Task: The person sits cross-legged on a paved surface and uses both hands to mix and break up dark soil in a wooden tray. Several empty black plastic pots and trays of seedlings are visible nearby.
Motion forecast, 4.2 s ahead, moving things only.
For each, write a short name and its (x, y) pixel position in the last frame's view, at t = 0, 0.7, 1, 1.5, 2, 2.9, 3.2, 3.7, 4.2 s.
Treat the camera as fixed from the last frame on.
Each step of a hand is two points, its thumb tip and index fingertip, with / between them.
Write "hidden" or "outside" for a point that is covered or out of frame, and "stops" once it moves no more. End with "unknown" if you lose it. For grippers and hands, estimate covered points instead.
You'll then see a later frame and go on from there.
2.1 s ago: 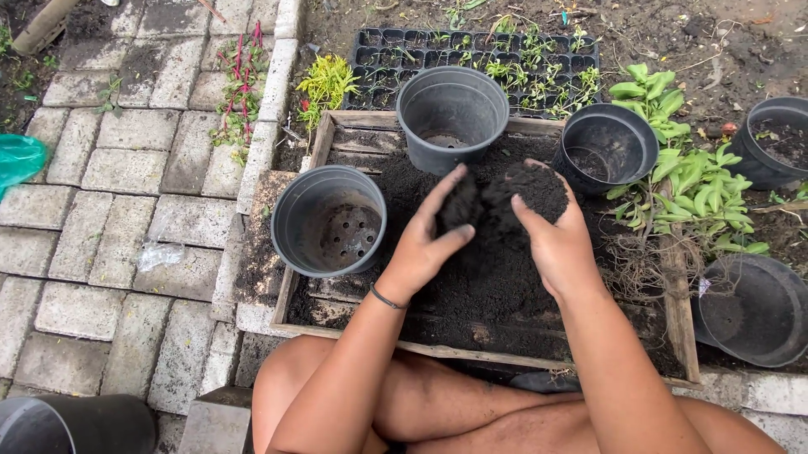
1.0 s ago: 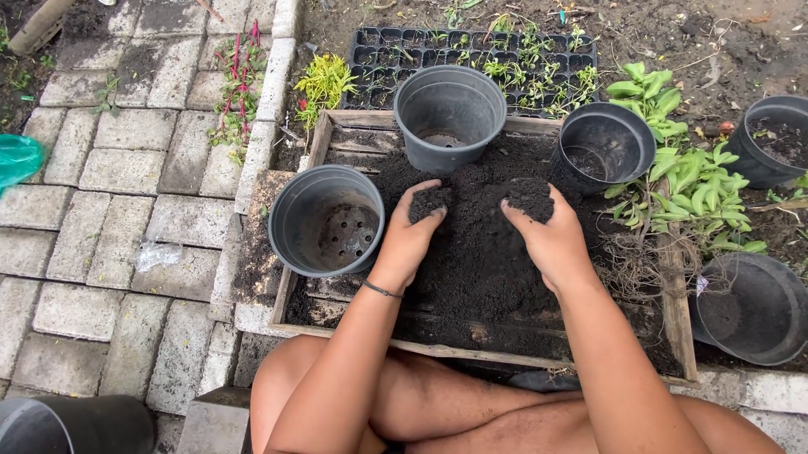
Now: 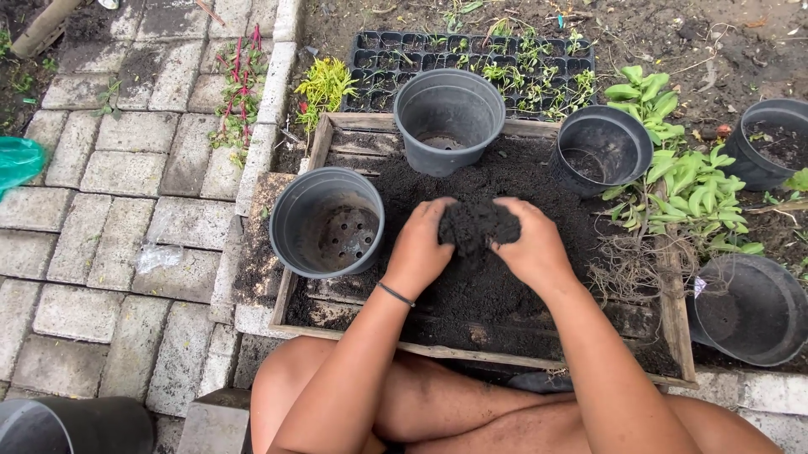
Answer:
dark potting soil: (477, 230) (473, 240) (471, 237) (479, 230) (479, 229) (483, 241) (486, 244) (493, 237) (479, 226)
left hand: (443, 244)/(454, 201) (461, 290)/(462, 199) (454, 266)/(458, 204) (445, 225)/(438, 184) (482, 246)/(459, 174) (457, 246)/(433, 230) (460, 244)/(423, 242) (469, 225)/(452, 179) (471, 210)/(436, 183)
right hand: (497, 246)/(494, 204) (468, 288)/(479, 197) (481, 267)/(477, 210) (502, 220)/(512, 190) (483, 225)/(498, 177) (508, 249)/(517, 233) (528, 230)/(531, 237) (545, 207)/(532, 187) (493, 204)/(510, 184)

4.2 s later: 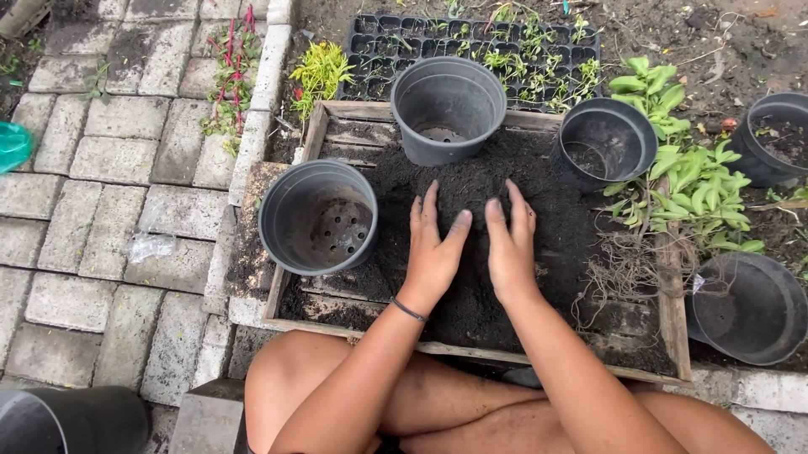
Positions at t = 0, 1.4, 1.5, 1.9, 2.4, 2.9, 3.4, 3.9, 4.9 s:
dark potting soil: (475, 227) (470, 244) (469, 241) (477, 226) (478, 240) (469, 234) (476, 232) (469, 238) (470, 238)
left hand: (467, 211)/(432, 181) (437, 269)/(456, 203) (436, 263)/(456, 203) (446, 240)/(434, 201) (455, 240)/(456, 194) (439, 255)/(455, 206) (456, 235)/(455, 189) (452, 269)/(455, 200) (459, 284)/(458, 200)
right hand: (489, 204)/(508, 183) (483, 276)/(484, 207) (486, 269)/(483, 206) (487, 234)/(502, 199) (490, 222)/(489, 195) (483, 256)/(487, 204) (485, 219)/(503, 183) (470, 269)/(475, 201) (463, 256)/(468, 195)

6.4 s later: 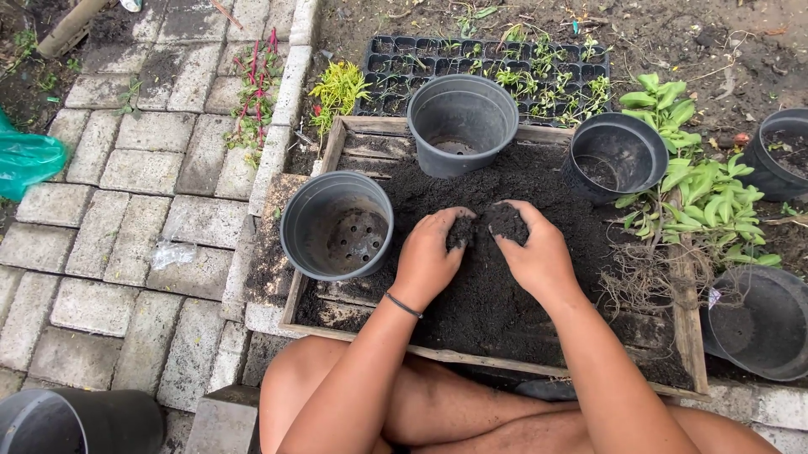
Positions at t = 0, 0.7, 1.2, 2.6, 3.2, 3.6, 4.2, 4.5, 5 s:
left hand: (460, 244)/(470, 219) (469, 250)/(482, 211) (470, 241)/(479, 203) (460, 260)/(471, 221) (489, 266)/(495, 202) (478, 294)/(465, 202) (465, 224)/(459, 193) (475, 250)/(475, 196) (454, 266)/(470, 220)
right hand: (503, 236)/(500, 207) (495, 240)/(496, 202) (520, 225)/(506, 188) (503, 267)/(491, 228) (505, 211)/(490, 202) (497, 270)/(492, 208) (501, 233)/(498, 205) (496, 248)/(485, 196) (491, 271)/(484, 229)

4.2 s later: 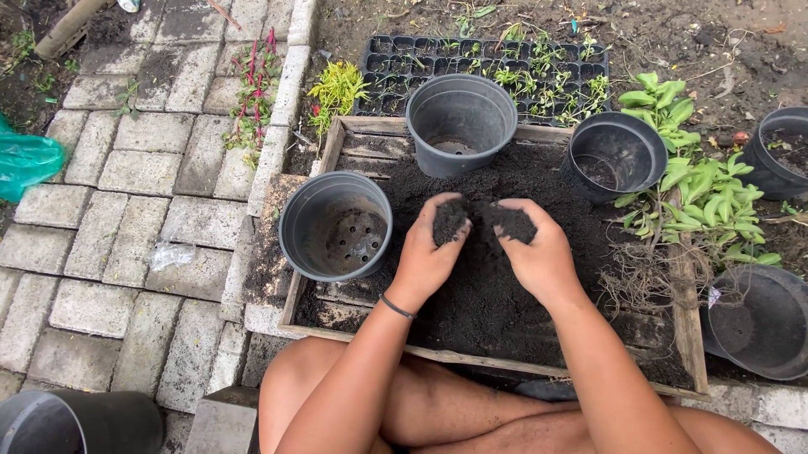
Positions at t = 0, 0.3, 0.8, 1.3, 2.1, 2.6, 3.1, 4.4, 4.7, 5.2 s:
left hand: (464, 225)/(459, 194) (474, 250)/(475, 197) (454, 267)/(470, 221) (473, 251)/(480, 197) (454, 259)/(471, 228) (478, 201)/(458, 201) (499, 267)/(494, 196) (473, 215)/(471, 190) (524, 261)/(516, 191) (468, 291)/(474, 220)
right hand: (500, 234)/(497, 206) (495, 249)/(485, 197) (491, 272)/(483, 230) (501, 232)/(502, 199) (498, 266)/(488, 227) (520, 202)/(514, 173) (507, 237)/(508, 185) (502, 210)/(505, 177) (531, 205)/(513, 191) (488, 285)/(491, 219)

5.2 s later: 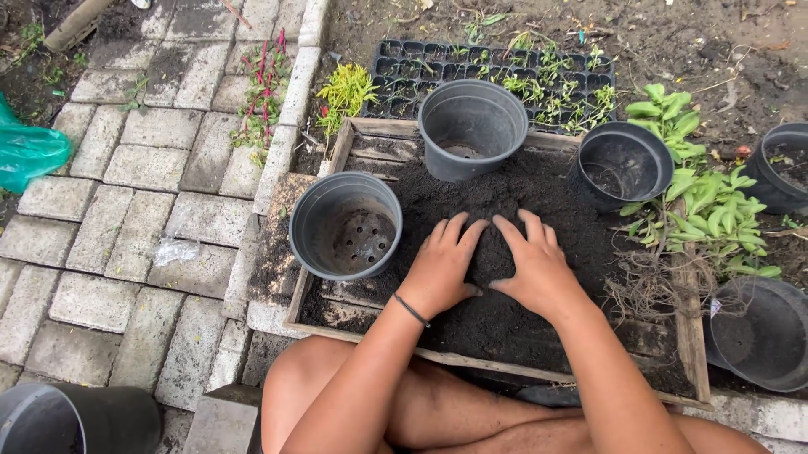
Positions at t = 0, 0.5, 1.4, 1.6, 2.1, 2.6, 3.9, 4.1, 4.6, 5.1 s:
dark potting soil: (490, 252) (497, 238) (496, 253) (491, 251) (503, 235) (507, 237) (507, 238) (502, 239) (494, 243) (493, 234)
left hand: (474, 292)/(482, 221) (469, 224)/(466, 194) (480, 293)/(488, 209) (469, 278)/(480, 218) (476, 209)/(479, 194) (521, 251)/(518, 197) (526, 248)/(513, 193) (502, 256)/(490, 198) (471, 249)/(482, 224) (496, 225)/(487, 187)
right hand: (494, 287)/(499, 220) (507, 224)/(527, 197) (486, 293)/(510, 203) (496, 280)/(498, 220) (521, 205)/(534, 185) (538, 211)/(521, 203) (527, 213)/(517, 199) (503, 239)/(512, 201) (505, 260)/(505, 220) (513, 210)/(512, 202)

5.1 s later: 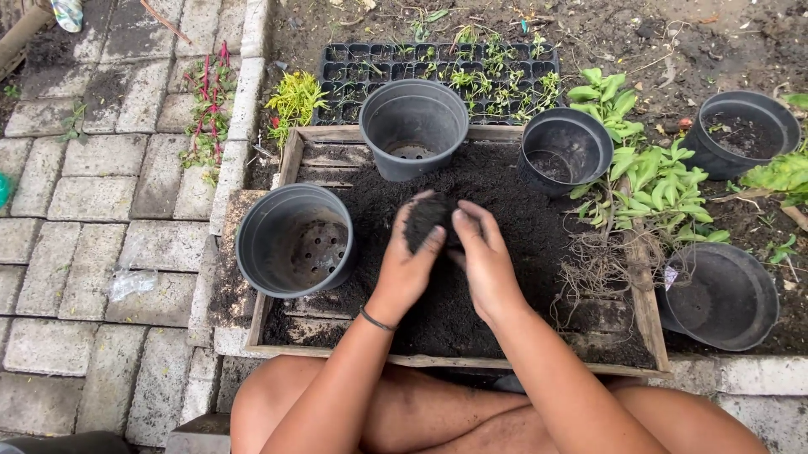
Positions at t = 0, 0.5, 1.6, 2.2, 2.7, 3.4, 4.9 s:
dark potting soil: (442, 237) (449, 249) (453, 244) (454, 248) (454, 230) (451, 244) (441, 238)
left hand: (442, 229)/(431, 191) (443, 283)/(438, 214) (457, 247)/(448, 196) (449, 292)/(446, 226) (434, 226)/(427, 196) (470, 272)/(451, 203) (431, 221)/(424, 208)
right hand: (457, 212)/(460, 203) (454, 286)/(452, 213) (458, 225)/(459, 204) (450, 278)/(458, 204) (447, 224)/(467, 197) (450, 234)/(459, 201) (463, 212)/(473, 187)

